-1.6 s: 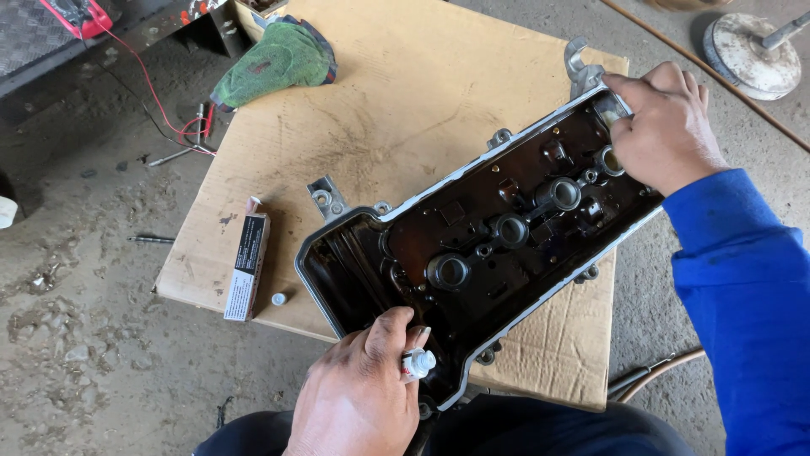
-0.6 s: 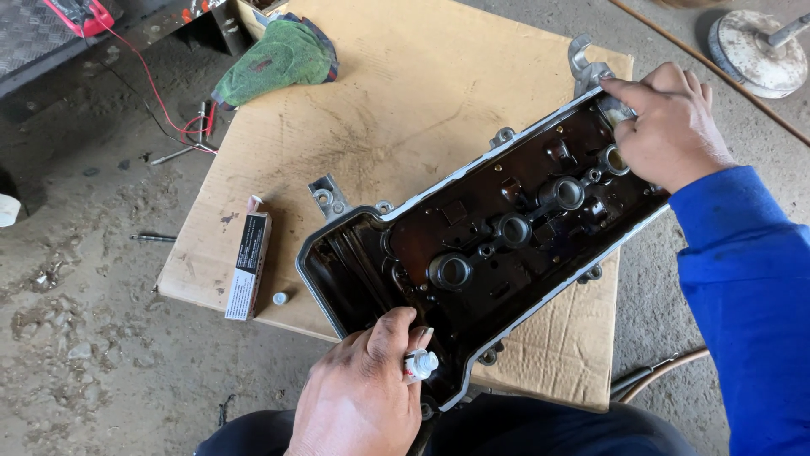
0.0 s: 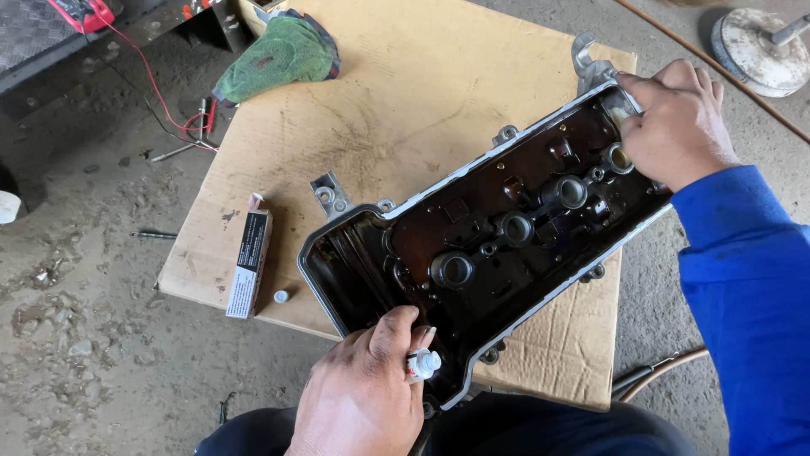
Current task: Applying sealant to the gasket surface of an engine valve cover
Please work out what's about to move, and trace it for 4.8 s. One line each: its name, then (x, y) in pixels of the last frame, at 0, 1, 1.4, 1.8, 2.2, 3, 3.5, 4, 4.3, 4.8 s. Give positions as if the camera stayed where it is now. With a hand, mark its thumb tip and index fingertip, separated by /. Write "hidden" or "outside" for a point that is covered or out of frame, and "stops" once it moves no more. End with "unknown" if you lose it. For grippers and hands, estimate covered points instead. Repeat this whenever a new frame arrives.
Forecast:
small silver sealant tube: (421, 365) (422, 367) (426, 363) (440, 373) (443, 371) (450, 376) (405, 351) (161, 390) (161, 395) (175, 389)
left hand: (424, 345)/(415, 319) (428, 345)/(416, 323) (433, 351)/(419, 325) (449, 354)/(436, 350) (453, 353)/(441, 342) (447, 365)/(441, 341) (412, 342)/(408, 323) (157, 344)/(191, 309) (154, 350)/(189, 321) (169, 348)/(207, 312)
right hand: (625, 116)/(621, 75) (628, 115)/(627, 75) (670, 183)/(695, 98) outside/(504, 372) outside/(496, 380) outside/(484, 392) outside/(470, 417) (379, 266)/(321, 222) (372, 274)/(308, 221) (385, 260)/(343, 206)

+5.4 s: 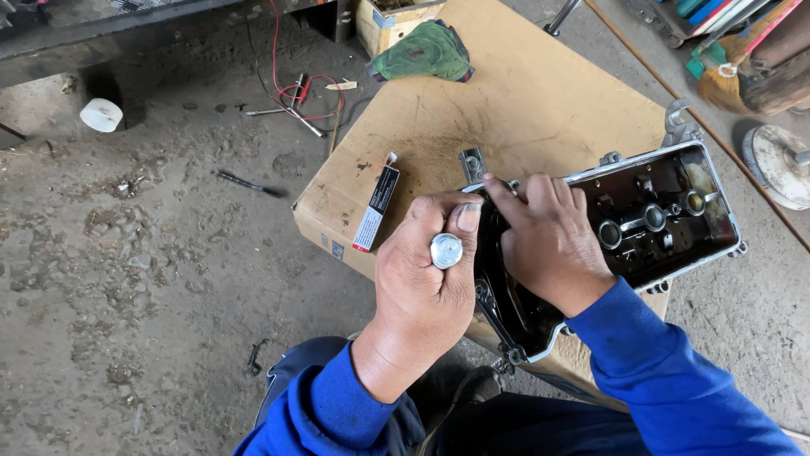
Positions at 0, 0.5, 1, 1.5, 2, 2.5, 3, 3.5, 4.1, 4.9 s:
small silver sealant tube: (445, 251) (446, 248) (479, 237) (488, 242) (470, 229) (472, 234) stops
left hand: (469, 214)/(471, 208) (470, 214)/(472, 212) (482, 241)/(473, 224) (487, 254)/(478, 233) (479, 224)/(476, 214) (482, 225)/(480, 216) (484, 223)/(479, 218) (486, 224)/(481, 220) (490, 222)/(482, 222) (488, 228)/(476, 224)
right hand: (514, 231)/(486, 177) (523, 227)/(494, 179) (531, 279)/(506, 217) (542, 286)/(517, 223) (567, 211)/(534, 170) (536, 213)/(500, 178) (548, 214)/(516, 181) (553, 225)/(512, 189) (550, 226)/(517, 191) (531, 225)/(501, 179)

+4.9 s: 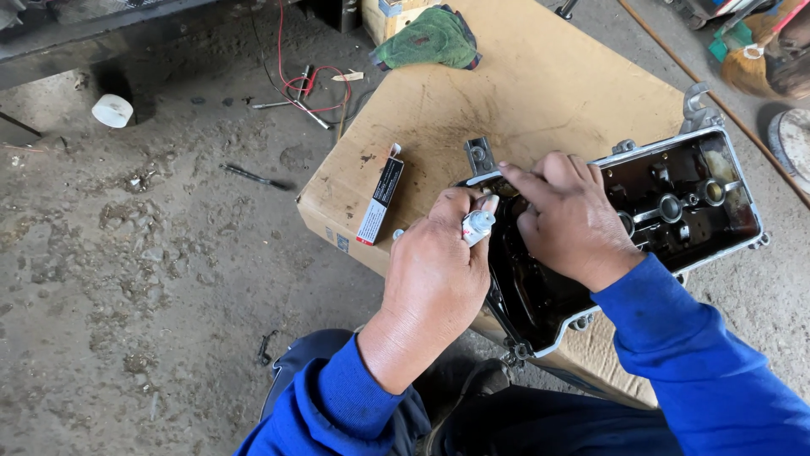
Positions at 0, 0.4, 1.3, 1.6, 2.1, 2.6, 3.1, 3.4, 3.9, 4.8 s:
small silver sealant tube: (476, 227) (476, 227) (454, 203) (462, 203) (471, 206) (417, 181) (422, 185) stops
left hand: (488, 217)/(476, 213) (487, 217)/(478, 210) (464, 196)/(455, 201) (458, 224)/(458, 200) (468, 222)/(470, 203) (433, 165)/(428, 177) (432, 167)/(431, 177) (434, 168)/(431, 176) stops
right hand: (535, 214)/(504, 167) (536, 214)/(505, 166) (541, 193)/(533, 124) (512, 257)/(490, 183) (518, 261)/(494, 192) (537, 227)/(511, 177) (503, 220)/(474, 173) (496, 223)/(469, 177) (497, 221)/(470, 176) (492, 250)/(462, 214)

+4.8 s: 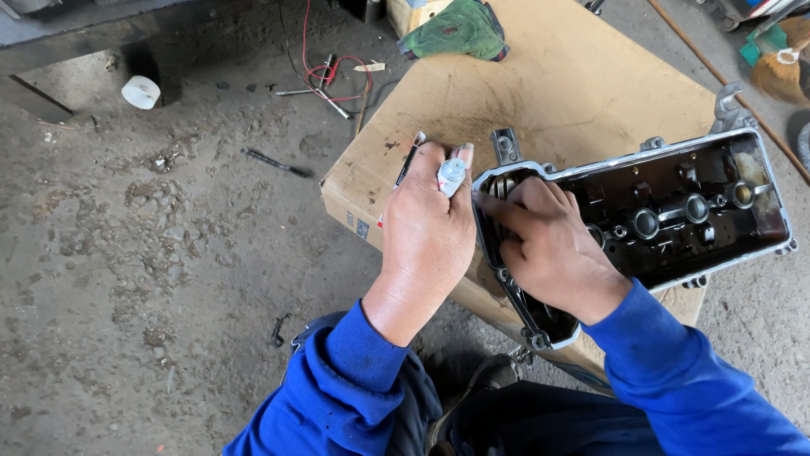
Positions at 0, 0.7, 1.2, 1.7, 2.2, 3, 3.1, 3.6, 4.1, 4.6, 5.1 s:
small silver sealant tube: (451, 176) (457, 178) (459, 177) (459, 174) (493, 195) (456, 178) stops
left hand: (460, 163)/(457, 170) (467, 166)/(460, 170) (469, 161)/(463, 171) (472, 159)/(462, 175) (501, 196)/(501, 174) (461, 170)/(460, 158) (465, 169)/(461, 160) (471, 162)/(466, 161) stops
right hand: (511, 244)/(482, 206) (516, 246)/(489, 216) (519, 264)/(487, 232) (548, 260)/(514, 220) (550, 248)/(526, 184) (520, 237)/(493, 196) (515, 238)/(489, 200) (518, 253)/(492, 223) (515, 255)/(490, 222) (518, 270)/(494, 245) (521, 285)/(493, 256)

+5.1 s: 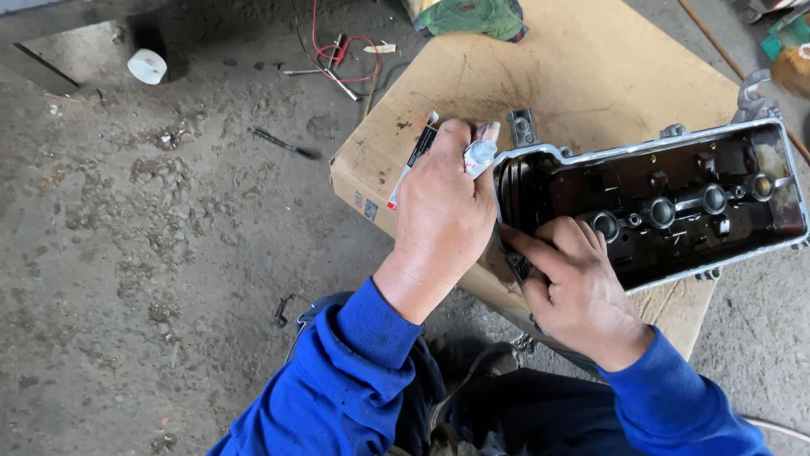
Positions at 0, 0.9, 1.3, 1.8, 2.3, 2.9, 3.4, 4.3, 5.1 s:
small silver sealant tube: (478, 157) (472, 153) (468, 152) (526, 209) (558, 259) (527, 218) (487, 175) (492, 178) (495, 181)
left hand: (491, 139)/(482, 139) (483, 138)/(476, 138) (478, 136)/(473, 140) (546, 203)/(532, 188) (575, 249)/(566, 228) (544, 208)/(544, 201) (508, 158)/(497, 162) (513, 159)/(504, 162) (517, 163)/(506, 164)
right hand: (533, 270)/(505, 240) (535, 278)/(505, 248) (547, 285)/(514, 249) (591, 300)/(599, 240) (594, 347)/(618, 274) (592, 315)/(587, 260) (559, 278)/(527, 243) (558, 301)/(531, 264) (556, 315)/(530, 269)

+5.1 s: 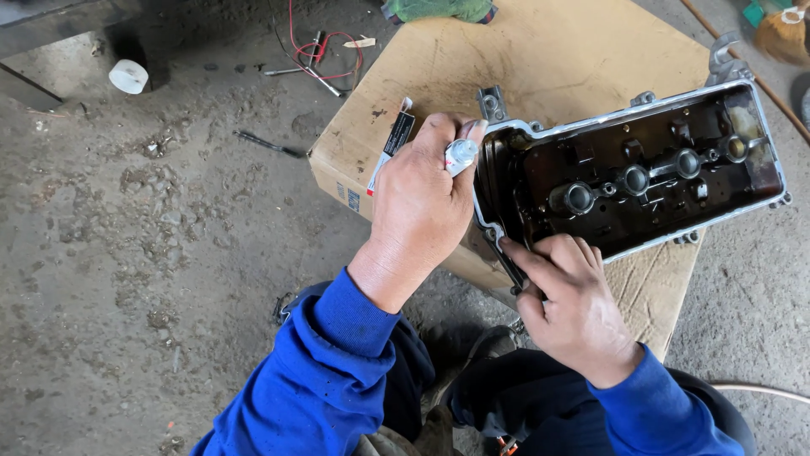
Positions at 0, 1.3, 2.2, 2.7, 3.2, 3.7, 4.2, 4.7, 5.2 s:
small silver sealant tube: (459, 156) (467, 155) (463, 158) (501, 306) (522, 382) (525, 376) (469, 331) stops
left hand: (477, 137)/(470, 139) (485, 136)/(472, 144) (486, 140)/(469, 146) (513, 298)/(526, 292) (534, 368)/(528, 346) (529, 351)/(515, 350) (487, 316)/(478, 307) stops
right hand: (534, 287)/(506, 244) (532, 295)/(507, 249) (547, 326)/(536, 280) (605, 412)/(625, 363) outside/(591, 408) outside/(573, 388) (564, 341)/(555, 298) (556, 323)/(540, 283) (557, 325)/(544, 285)

